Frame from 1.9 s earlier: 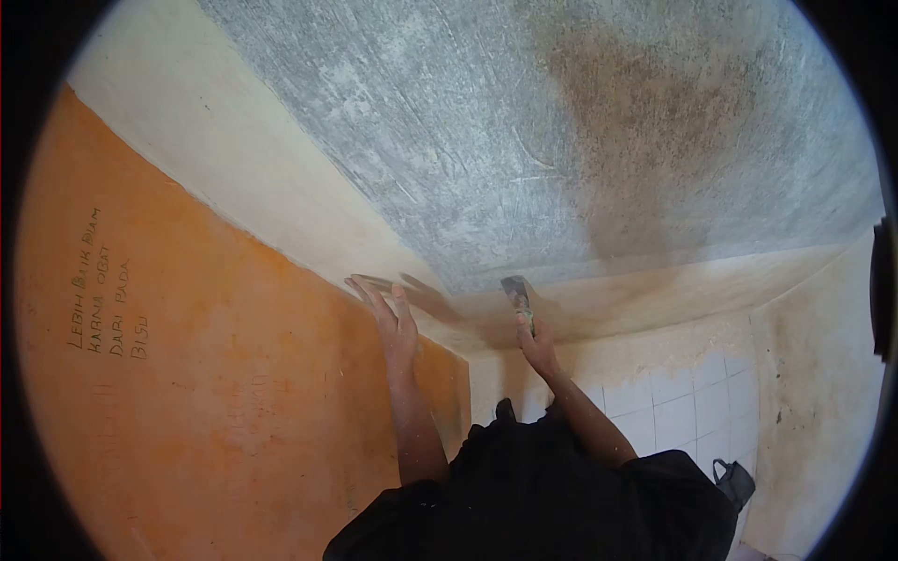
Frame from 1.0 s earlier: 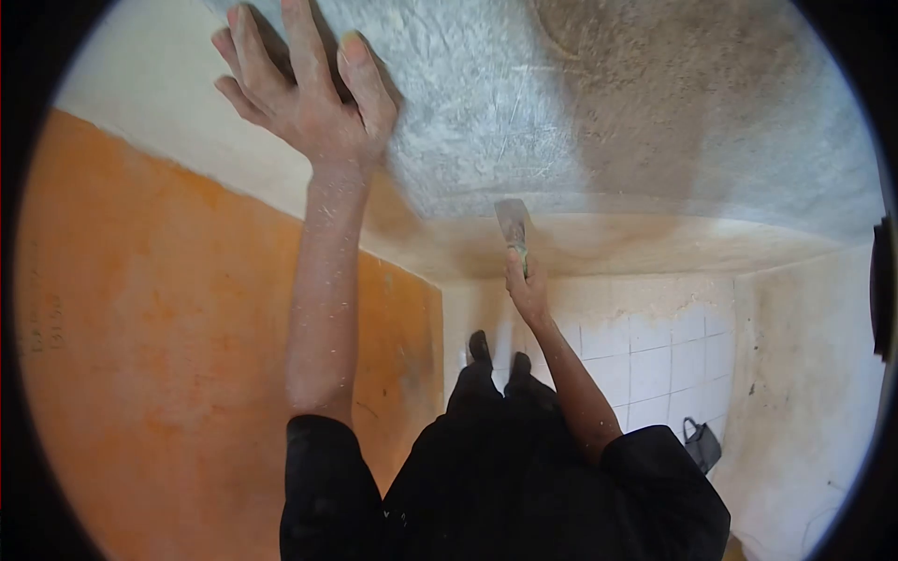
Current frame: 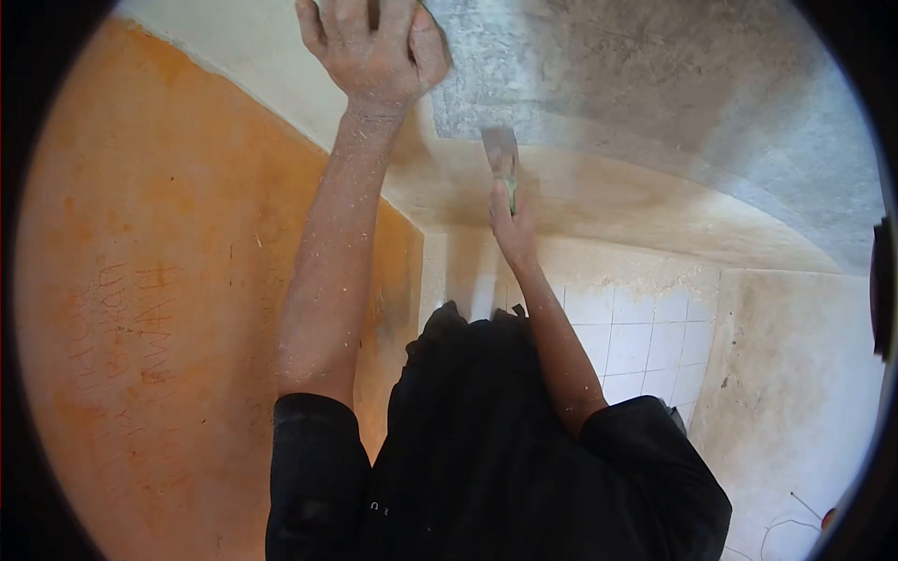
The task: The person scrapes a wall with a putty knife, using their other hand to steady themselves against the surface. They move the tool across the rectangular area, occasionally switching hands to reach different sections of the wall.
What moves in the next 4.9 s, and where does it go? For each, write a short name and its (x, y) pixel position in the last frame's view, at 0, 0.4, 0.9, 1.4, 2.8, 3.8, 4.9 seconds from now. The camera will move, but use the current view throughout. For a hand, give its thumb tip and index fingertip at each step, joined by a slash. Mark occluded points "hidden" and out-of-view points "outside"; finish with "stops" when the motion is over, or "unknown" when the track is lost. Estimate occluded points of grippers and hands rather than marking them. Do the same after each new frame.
putty knife with green handle: (504, 164) (485, 168) (479, 161) (476, 134) (547, 164) (637, 72) hidden
left hand: (406, 5)/outside (389, 8)/outside (400, 9)/outside (393, 17)/outside (393, 13)/outside (397, 38)/outside (382, 53)/outside
right hand: (495, 191)/(491, 210) (480, 186)/(478, 207) (476, 181)/(472, 204) (469, 170)/(466, 193) (541, 175)/(530, 197) (648, 110)/(607, 133) unknown

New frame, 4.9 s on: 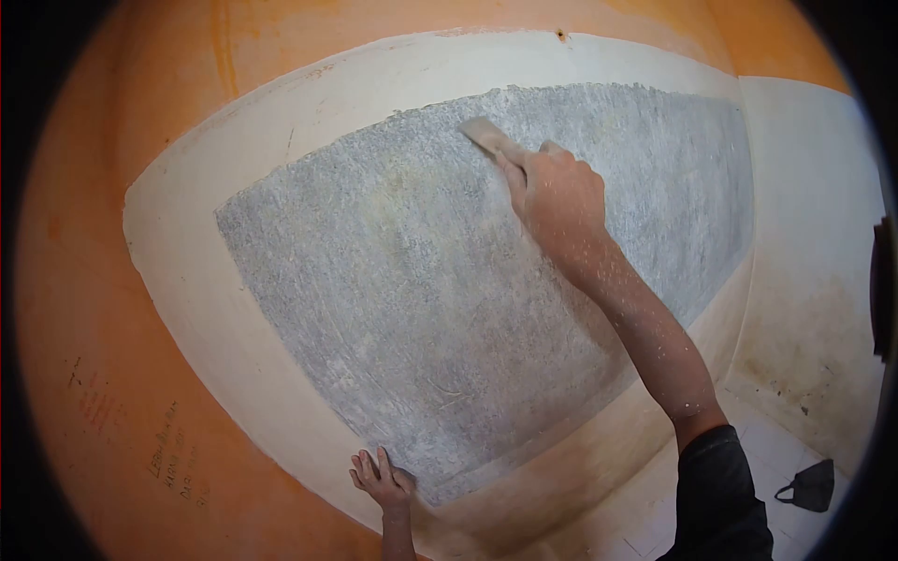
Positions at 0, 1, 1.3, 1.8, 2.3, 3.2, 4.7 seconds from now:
putty knife with green handle: (497, 143) (509, 126) (571, 134) (634, 111) (656, 102) (667, 106) (678, 106)
left hand: (389, 471)/(375, 450) (492, 378)/(504, 344) (537, 303)/(553, 268) (551, 234)/(559, 201) stops
right hand: (505, 165)/(502, 151) (514, 144)/(523, 150) (577, 148)/(586, 164) (642, 131)/(642, 135) (662, 113)/(660, 118) (673, 115)/(668, 113) (686, 122)/(682, 124)

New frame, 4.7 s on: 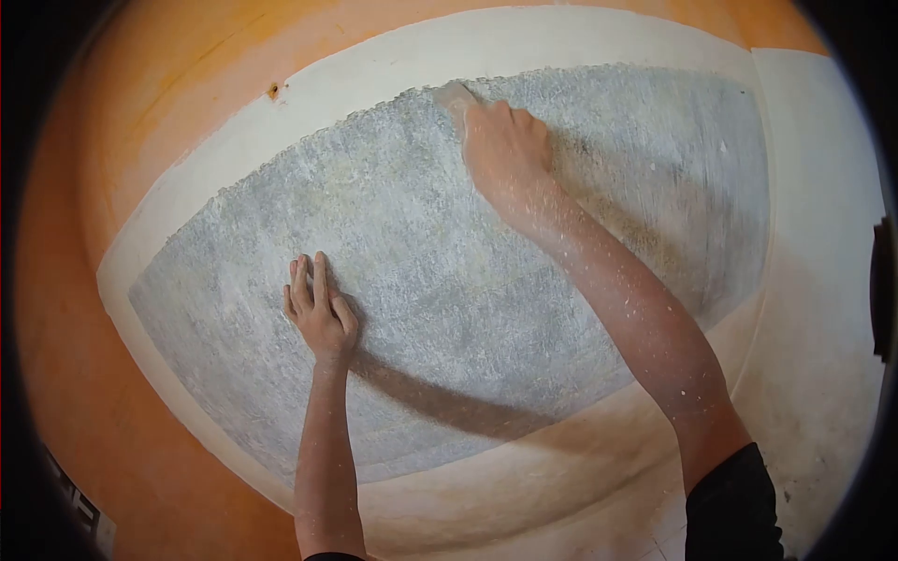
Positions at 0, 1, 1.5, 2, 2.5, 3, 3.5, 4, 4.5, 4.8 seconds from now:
putty knife with green handle: (460, 105) (499, 97) (493, 97) (491, 99) (517, 96) (511, 94) (506, 93) (503, 94) (521, 98) (525, 95)
right hand: (479, 130)/(480, 134) (520, 124)/(519, 127) (510, 128)/(510, 132) (512, 125)/(508, 121) (525, 114)/(532, 122) (533, 121)/(532, 124) (531, 127)/(529, 129) (513, 122)/(521, 128) (521, 114)/(537, 122) (528, 117)/(544, 125)

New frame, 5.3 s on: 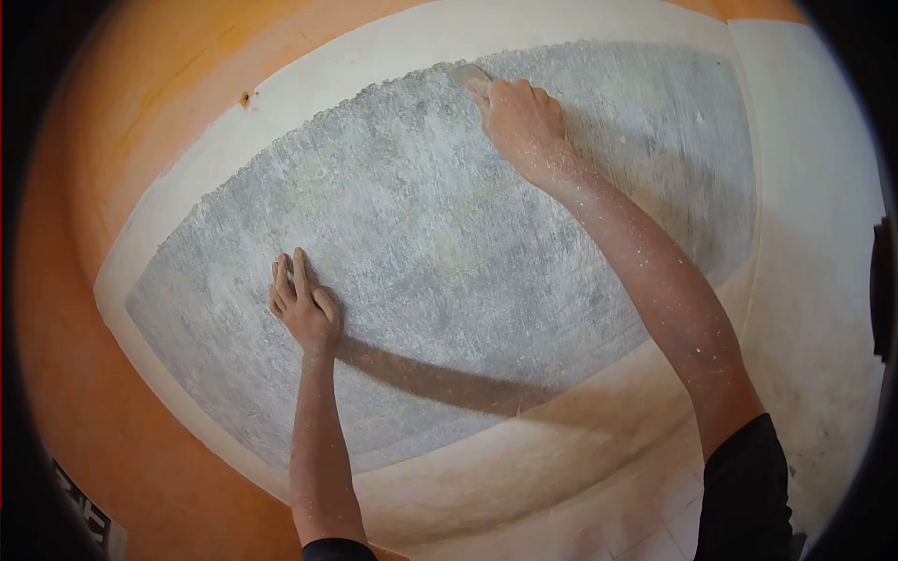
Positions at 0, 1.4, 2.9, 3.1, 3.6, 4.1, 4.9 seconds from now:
putty knife with green handle: (476, 83) (491, 77) (499, 79) (504, 82) (502, 82) (503, 77) (496, 68)
right hand: (480, 99)/(491, 97) (495, 94)/(511, 100) (506, 92)/(510, 87) (512, 94)/(518, 90) (511, 93)/(518, 92) (508, 88)/(518, 94) (496, 81)/(508, 85)

